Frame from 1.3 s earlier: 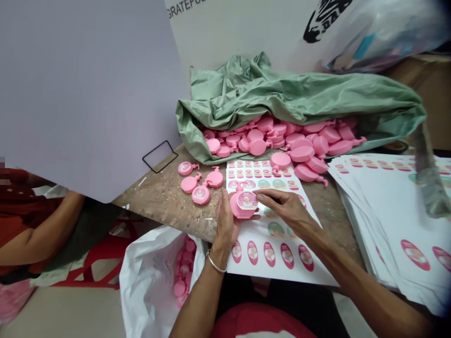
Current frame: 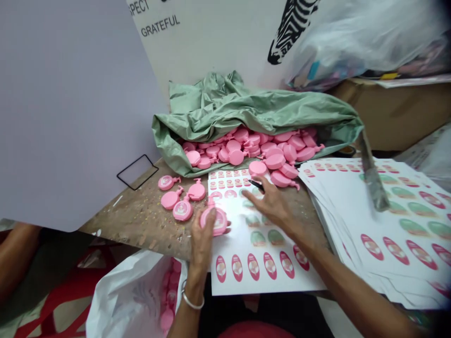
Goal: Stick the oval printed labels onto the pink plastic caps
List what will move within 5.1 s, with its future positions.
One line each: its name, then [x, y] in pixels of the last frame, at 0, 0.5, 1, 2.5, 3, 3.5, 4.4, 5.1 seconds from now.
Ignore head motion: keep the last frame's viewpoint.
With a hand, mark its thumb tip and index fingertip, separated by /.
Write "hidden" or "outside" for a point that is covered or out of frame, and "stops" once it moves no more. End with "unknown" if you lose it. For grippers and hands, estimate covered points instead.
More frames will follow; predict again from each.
black tweezers: [256, 185] [257, 189] [228, 201] hidden [249, 203] [251, 213] stops
pink plastic cap: [214, 221] [188, 224] stops
pink plastic cap: [258, 168] [240, 210] [211, 224] [224, 229] [221, 225] [228, 225] stops
oval printed label: [215, 219] [188, 222] stops
oval printed label: hidden hidden [211, 207] [216, 206] [224, 213] [228, 223] [227, 223] [224, 220]
left hand: [211, 208]/[211, 207] [235, 213]/[226, 194] [214, 216]/[209, 210] [232, 224]/[228, 218] [220, 212]/[223, 208] [212, 206]/[229, 204] [209, 204]/[230, 205] [232, 217]/[233, 212]
right hand: [242, 191]/[251, 178] [248, 192]/[255, 201] [227, 201]/[228, 201] [221, 203]/[232, 201] [234, 207]/[231, 199] [237, 222]/[232, 210] [236, 222]/[233, 211] [239, 217]/[237, 205]

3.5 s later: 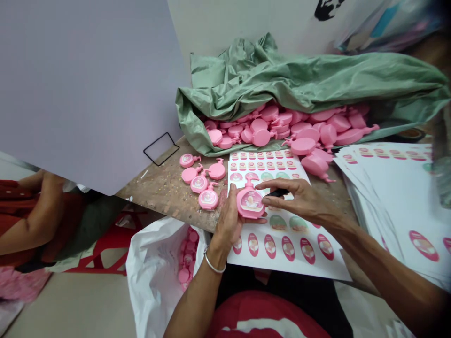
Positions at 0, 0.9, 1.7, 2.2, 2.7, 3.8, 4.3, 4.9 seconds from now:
black tweezers: [278, 192] [277, 192] [276, 191] [313, 145] [286, 180] [263, 173] [276, 161] [279, 185]
pink plastic cap: [250, 203] [250, 202] [250, 200] [224, 194] [204, 186] stops
pink plastic cap: [303, 146] [303, 146] [303, 146] [306, 142] [266, 165] [244, 185] [244, 186] [251, 191]
oval printed label: [252, 200] [250, 200] [249, 196] [224, 193] hidden hidden hidden hidden
oval printed label: hidden hidden hidden hidden hidden hidden [257, 165] [252, 187]
left hand: [235, 183]/[252, 184] [232, 181]/[254, 184] [257, 193]/[256, 190] [229, 184]/[224, 188] [255, 178]/[255, 175] [248, 177]/[245, 177] [248, 177]/[246, 179] [235, 175]/[251, 176]
right hand: [262, 200]/[255, 189] [260, 199]/[256, 190] [264, 195]/[261, 185] [294, 153]/[307, 141] [271, 165]/[275, 178] [258, 172]/[262, 172] [263, 158]/[273, 166] [261, 184]/[259, 180]

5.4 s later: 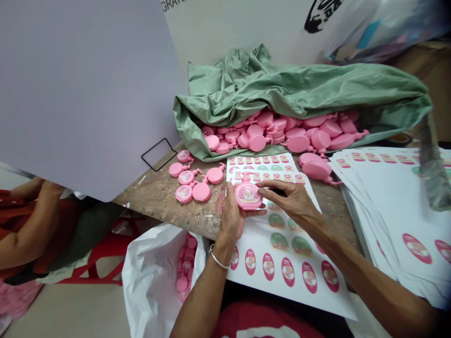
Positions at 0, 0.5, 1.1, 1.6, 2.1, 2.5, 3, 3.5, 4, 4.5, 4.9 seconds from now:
black tweezers: [276, 192] [275, 191] [276, 190] [280, 172] [336, 178] [331, 178] [262, 187] [253, 186] [251, 184] [268, 162] [271, 191]
pink plastic cap: [248, 196] [247, 196] [248, 195] [250, 196] [199, 177] [204, 168] stops
pink plastic cap: [316, 169] [316, 169] [316, 169] [316, 169] [316, 169] [314, 164] [247, 210] [231, 199] [233, 200] [229, 201] [240, 202]
oval printed label: hidden hidden hidden hidden [239, 188] [239, 188] [239, 188] [239, 188] [244, 176] [250, 161] [243, 198]
left hand: [230, 180]/[249, 181] [230, 180]/[250, 180] [231, 178]/[252, 180] [262, 197]/[254, 185] [211, 173]/[200, 168] [260, 199]/[263, 192] [259, 203]/[255, 197] [236, 192]/[231, 187] [238, 193]/[233, 188] [232, 192]/[227, 186] [222, 183]/[243, 186]
right hand: [257, 190]/[255, 186] [257, 190]/[256, 186] [257, 189]/[257, 185] [254, 188]/[265, 165] [333, 179]/[338, 178] [330, 177]/[336, 183] [261, 184]/[263, 194] [251, 186]/[251, 187] [246, 186]/[249, 186] [257, 161]/[256, 167] [252, 193]/[248, 189]

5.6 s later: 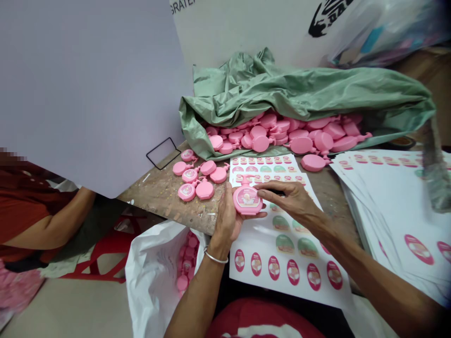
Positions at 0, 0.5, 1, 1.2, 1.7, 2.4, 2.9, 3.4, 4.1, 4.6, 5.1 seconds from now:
black tweezers: [275, 192] [273, 192] [274, 191] [274, 190] [278, 166] [319, 159] [279, 205] [297, 196] outside [354, 225] [272, 200]
pink plastic cap: [247, 200] [247, 200] [247, 199] [249, 200] [253, 197] [191, 178] stops
pink plastic cap: [314, 162] [314, 162] [314, 162] [314, 162] [314, 162] [314, 156] [262, 205] [232, 205] [246, 206] [241, 205] [244, 212]
printed label sheet: [281, 233] [281, 233] [281, 233] [281, 233] [281, 233] [281, 233] [281, 233] [277, 227] [384, 293] outside outside
oval printed label: [248, 197] [247, 197] [247, 196] [250, 197] [252, 193] [191, 176] stops
left hand: [229, 181]/[249, 185] [227, 180]/[249, 184] [231, 178]/[252, 182] [245, 186]/[251, 186] [262, 197]/[259, 187] [242, 174]/[239, 175] [269, 195]/[274, 193] [240, 194]/[237, 195] [257, 198]/[245, 193] [250, 195]/[244, 194] [248, 200]/[248, 202]
right hand: [257, 193]/[254, 190] [256, 192]/[253, 189] [256, 191]/[254, 187] [256, 191]/[254, 187] [257, 187]/[261, 165] [309, 163]/[320, 151] [277, 213]/[268, 186] [284, 202]/[297, 192] outside unknown

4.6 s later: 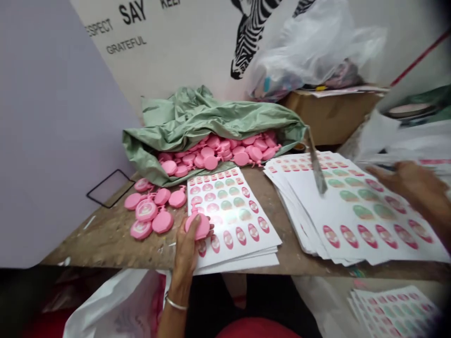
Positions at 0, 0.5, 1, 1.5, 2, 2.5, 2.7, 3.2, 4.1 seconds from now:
black tweezers: [281, 218] [225, 213] [229, 215] [227, 212] [229, 214] [226, 217] [232, 209] [222, 214] [221, 214]
oval printed label: [212, 207] [212, 207] [212, 207] [212, 207] [212, 207] [212, 221] [213, 214] [205, 221] [204, 221]
left hand: [202, 214]/[200, 214] [201, 220]/[205, 220] [202, 219]/[206, 220] [203, 220]/[206, 220] [203, 219]/[206, 220] [201, 220]/[205, 219] [194, 218]/[198, 214] [186, 214]/[202, 208] [185, 214]/[203, 207]

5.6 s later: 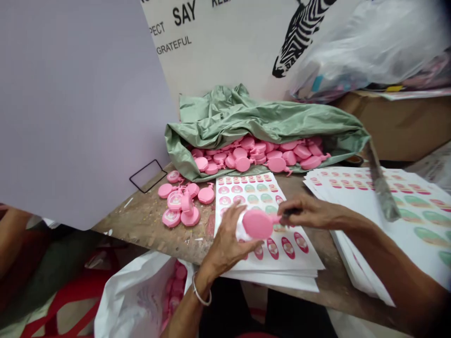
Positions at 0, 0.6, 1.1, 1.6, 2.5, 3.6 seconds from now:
black tweezers: [290, 212] [243, 223] [243, 223] [241, 226] [249, 212] [247, 215]
pink plastic cap: [258, 223] [211, 223] [214, 217] [216, 212] hidden [226, 219]
oval printed label: hidden hidden hidden [226, 225] [228, 216] [227, 218]
left hand: [257, 237]/[250, 212] [218, 216]/[214, 208] unknown
right hand: [281, 215]/[284, 221] [241, 222]/[243, 223] [240, 222]/[241, 225] [233, 225]/[239, 225] [238, 214]/[238, 211] [236, 217]/[235, 212]

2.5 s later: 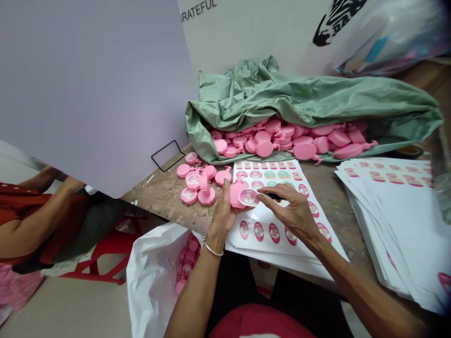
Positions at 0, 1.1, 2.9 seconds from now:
black tweezers: [271, 195] [269, 197] [287, 181]
pink plastic cap: hidden [246, 200] [255, 199]
right hand: [259, 196]/[259, 193] [257, 198]/[256, 193] [260, 193]/[273, 171]

